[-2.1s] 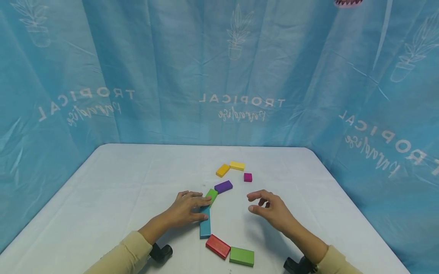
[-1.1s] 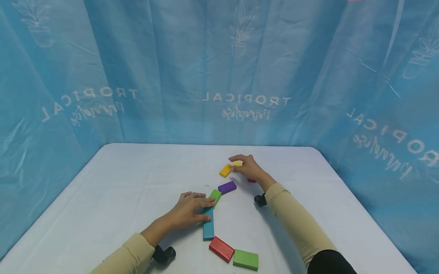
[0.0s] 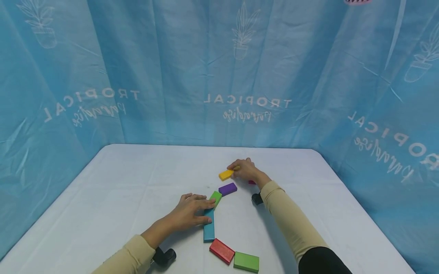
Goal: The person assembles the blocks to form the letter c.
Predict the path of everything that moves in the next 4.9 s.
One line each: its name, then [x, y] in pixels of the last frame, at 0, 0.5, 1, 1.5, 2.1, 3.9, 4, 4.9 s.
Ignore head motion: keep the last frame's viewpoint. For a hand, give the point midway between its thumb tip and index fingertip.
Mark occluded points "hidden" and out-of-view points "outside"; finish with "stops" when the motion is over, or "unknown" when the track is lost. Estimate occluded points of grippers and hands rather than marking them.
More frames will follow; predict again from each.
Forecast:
orange-yellow rectangular block: [226, 174] [228, 171] [243, 178] [249, 188] stops
right hand: [225, 173] [228, 170] [242, 177] [248, 187] [246, 187] [244, 186] [244, 186] [244, 182]

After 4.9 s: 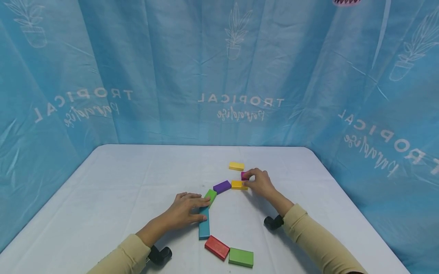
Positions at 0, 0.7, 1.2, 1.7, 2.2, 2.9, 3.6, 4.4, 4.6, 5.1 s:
light yellow rectangular block: [237, 166] [237, 166] [237, 166] [237, 166] [235, 166] [236, 166] [237, 166] [242, 165] [245, 167] [247, 182]
right hand: [239, 180] [239, 165] [239, 161] [237, 163] [236, 164] [236, 166] [236, 166] [242, 165] [244, 167] [247, 182]

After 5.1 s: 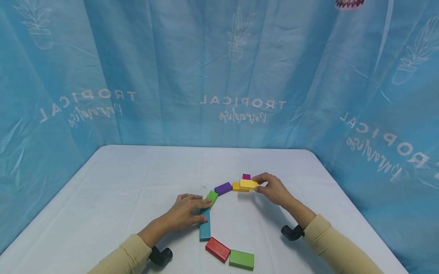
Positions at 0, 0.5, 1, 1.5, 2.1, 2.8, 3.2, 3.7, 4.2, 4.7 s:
light yellow rectangular block: [248, 184] [254, 204] [259, 225] [263, 244] [265, 253] [266, 256] stops
right hand: [248, 184] [255, 203] [259, 223] [262, 240] [264, 248] [264, 251] [265, 252] [264, 252] [264, 252] [266, 241]

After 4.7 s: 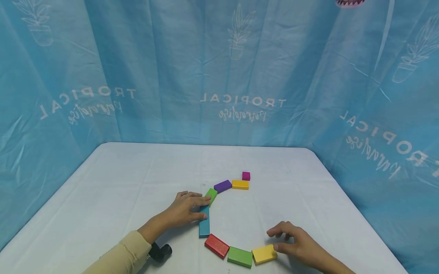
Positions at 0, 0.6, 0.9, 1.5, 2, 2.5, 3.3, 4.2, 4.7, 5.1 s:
small magenta square block: [246, 176] [246, 176] [246, 176] [246, 176] [246, 176] [246, 175] [250, 174] [261, 195] [269, 216] [276, 233]
right hand: [264, 238] [255, 203] [249, 187] [245, 174] [244, 173] [244, 175] [247, 174] [258, 193] [266, 213] [272, 228]

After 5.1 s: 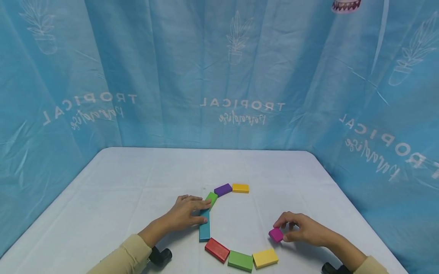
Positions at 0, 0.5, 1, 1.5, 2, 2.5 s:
small magenta square block: [276, 235] [278, 244] [280, 248] stops
right hand: [272, 231] [275, 239] [277, 243] stops

